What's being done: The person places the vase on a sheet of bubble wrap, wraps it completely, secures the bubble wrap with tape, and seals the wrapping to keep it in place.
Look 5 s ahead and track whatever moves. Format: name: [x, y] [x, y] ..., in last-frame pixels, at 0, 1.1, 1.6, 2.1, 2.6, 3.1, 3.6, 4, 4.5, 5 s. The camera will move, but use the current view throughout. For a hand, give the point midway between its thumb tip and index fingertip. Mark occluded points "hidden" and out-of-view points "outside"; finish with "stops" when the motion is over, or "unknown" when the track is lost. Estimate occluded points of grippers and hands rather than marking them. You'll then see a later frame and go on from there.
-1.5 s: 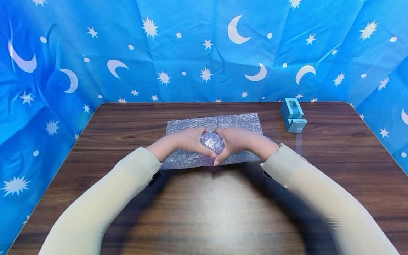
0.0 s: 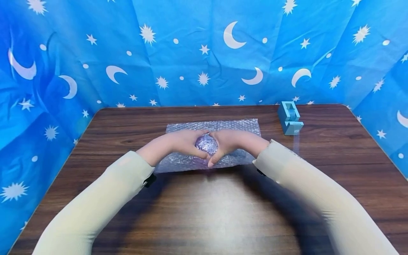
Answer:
bubble-wrapped purple vase: [207, 147] [208, 148] [209, 148] [210, 148] [210, 148] [210, 149] [211, 152] stops
left hand: [200, 143] [201, 152] [201, 151] [202, 150] [202, 151] [202, 153] [202, 154] [202, 157] stops
right hand: [200, 150] [200, 151] [200, 151] [200, 148] [199, 150] [200, 154] [200, 156] [200, 157] [200, 161] [201, 150]

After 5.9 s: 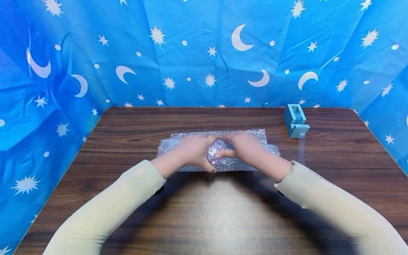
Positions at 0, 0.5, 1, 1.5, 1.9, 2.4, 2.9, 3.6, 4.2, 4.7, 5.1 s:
bubble-wrapped purple vase: [217, 152] [217, 152] [217, 152] [218, 155] [219, 159] [220, 159] [219, 160] [218, 161] [219, 159] [219, 154] [218, 154]
left hand: [208, 153] [209, 151] [209, 151] [209, 154] [210, 156] [210, 154] [212, 156] [211, 156] [210, 150] [210, 144] [210, 142]
right hand: [208, 147] [209, 146] [209, 145] [207, 153] [211, 161] [211, 161] [210, 161] [210, 161] [210, 159] [211, 153] [210, 152]

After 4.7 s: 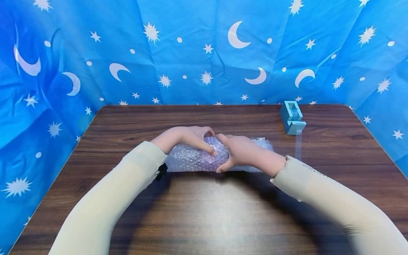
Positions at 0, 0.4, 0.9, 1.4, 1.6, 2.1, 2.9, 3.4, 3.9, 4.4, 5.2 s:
left hand: [206, 144] [206, 142] [205, 147] [204, 154] [204, 155] [203, 153] [204, 150] [204, 149] [205, 150] [205, 153] [204, 159]

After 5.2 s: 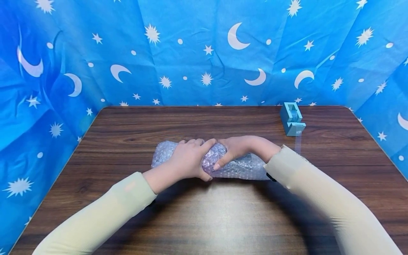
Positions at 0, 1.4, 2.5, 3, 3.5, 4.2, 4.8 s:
left hand: [205, 158] [206, 157] [207, 151] [207, 149] stops
right hand: [204, 152] [210, 154] [212, 146] [211, 143] [208, 149] [209, 154] [208, 154]

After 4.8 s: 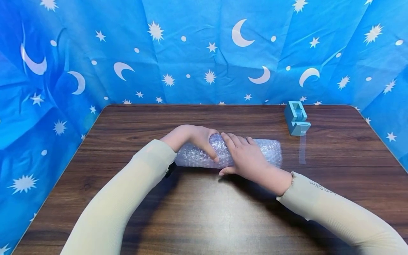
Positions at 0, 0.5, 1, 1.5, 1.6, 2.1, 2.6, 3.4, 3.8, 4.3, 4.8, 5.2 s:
bubble-wrapped purple vase: [221, 151] [219, 150] [219, 151] [218, 151] [218, 150] [216, 148] [216, 145] [216, 144] [216, 142] [219, 142] [220, 145] [219, 146]
left hand: [211, 147] [212, 145] [210, 145] [208, 144] stops
right hand: [211, 153] [208, 151] [209, 151] [208, 151] [208, 150] [207, 146] [209, 143] [209, 140] [208, 138] [209, 137] [210, 139] [208, 141]

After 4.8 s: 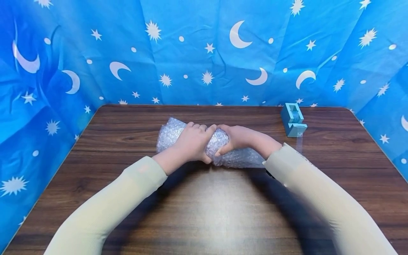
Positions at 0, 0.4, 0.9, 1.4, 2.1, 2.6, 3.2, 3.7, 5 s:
right hand: [207, 140] [205, 142] [206, 147] [206, 148] [206, 153] [207, 150] [208, 146] [207, 144] [207, 137]

